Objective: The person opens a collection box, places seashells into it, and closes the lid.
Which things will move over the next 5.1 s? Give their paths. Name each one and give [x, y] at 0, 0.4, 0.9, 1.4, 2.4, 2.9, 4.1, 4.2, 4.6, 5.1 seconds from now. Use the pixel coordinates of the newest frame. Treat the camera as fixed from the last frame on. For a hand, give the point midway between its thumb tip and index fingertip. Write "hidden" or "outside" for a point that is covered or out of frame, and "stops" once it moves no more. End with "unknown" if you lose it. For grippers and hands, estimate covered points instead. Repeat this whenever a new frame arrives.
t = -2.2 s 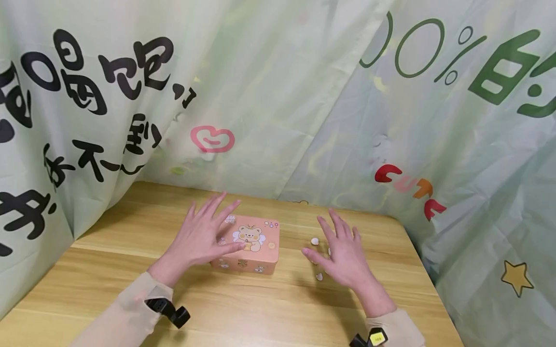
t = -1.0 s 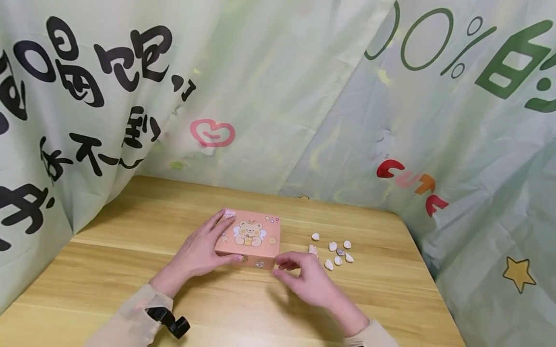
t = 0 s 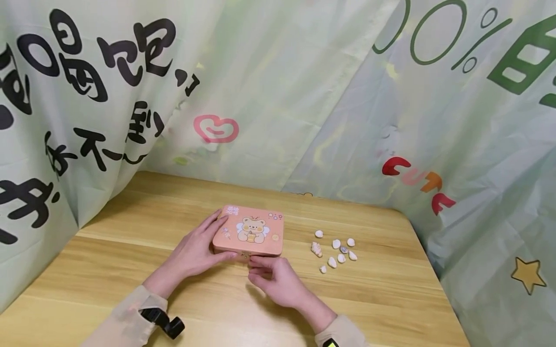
left hand: [236, 235] [236, 235] [235, 235] [234, 234] [232, 225] [232, 220] [233, 207] [233, 206] stops
right hand: [252, 270] [251, 268] [248, 263] [245, 265] [247, 255] [256, 251] [291, 229] [289, 227] [286, 224] [287, 216]

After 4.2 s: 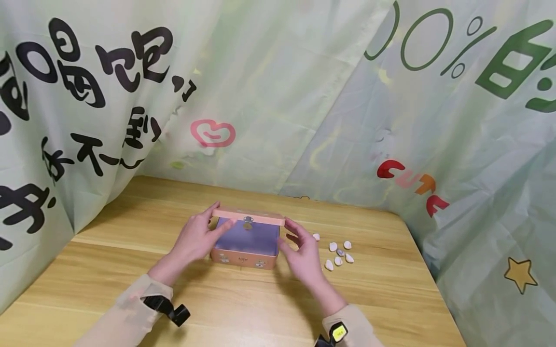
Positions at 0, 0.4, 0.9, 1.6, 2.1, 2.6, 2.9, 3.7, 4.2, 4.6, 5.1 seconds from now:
pink tin box with bear lid: [247, 238] [246, 237] [248, 233] [249, 227] stops
left hand: [230, 209] [227, 207] [227, 207] [231, 201] [234, 198] stops
right hand: [286, 229] [282, 227] [284, 219] [283, 207] [281, 203] [280, 202] [280, 202] [279, 203] stops

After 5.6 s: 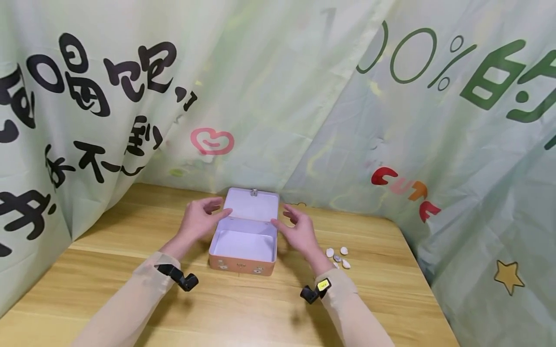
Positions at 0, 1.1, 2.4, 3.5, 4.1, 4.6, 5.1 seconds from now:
pale spiral conch shell: hidden [311, 258] [310, 256] [308, 247] [299, 239] [286, 233] [265, 229]
left hand: [231, 206] [230, 235] [229, 241] stops
right hand: [282, 213] [316, 236] [311, 256] [309, 248] [300, 240] [287, 234] [264, 231]

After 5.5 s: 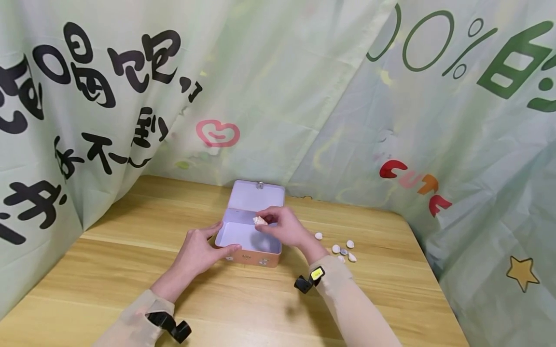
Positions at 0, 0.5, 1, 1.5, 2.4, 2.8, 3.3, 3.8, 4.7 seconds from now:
pale spiral conch shell: [260, 221] [247, 223] [244, 227] hidden hidden hidden hidden hidden hidden
small round white seashell: [319, 235] [319, 235] [319, 235] [319, 235] [319, 235] [319, 236] [318, 236] [321, 237] [309, 222]
right hand: [259, 223] [247, 226] [245, 231] [247, 228] [301, 218] [318, 228] [321, 239] [321, 238] [308, 224]

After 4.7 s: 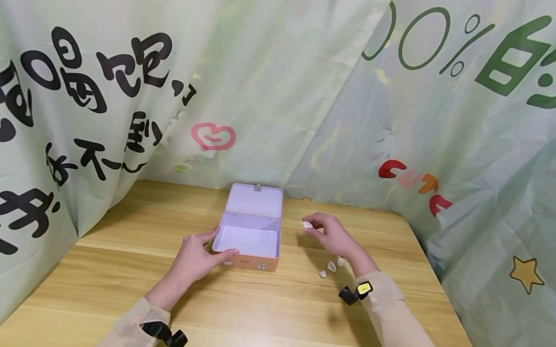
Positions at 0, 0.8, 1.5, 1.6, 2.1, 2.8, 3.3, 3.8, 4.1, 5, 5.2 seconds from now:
small round white seashell: [308, 225] [283, 222] [262, 227] [259, 227] [252, 230] [248, 233] [250, 248] stops
right hand: [307, 226] [282, 224] [262, 230] [258, 231] [251, 233] [248, 236] [256, 231] [289, 228] [314, 231] [351, 243] [352, 244]

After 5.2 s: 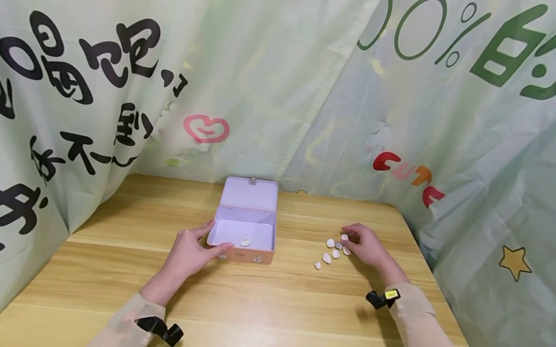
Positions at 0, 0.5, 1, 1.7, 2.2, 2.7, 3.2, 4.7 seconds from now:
small round white seashell: [345, 237] [346, 235] [344, 228] [322, 217] [300, 213] [279, 213] [259, 218] [249, 245]
right hand: [347, 236] [347, 238] [345, 229] [320, 219] [298, 217] [277, 219] [257, 222] [241, 225]

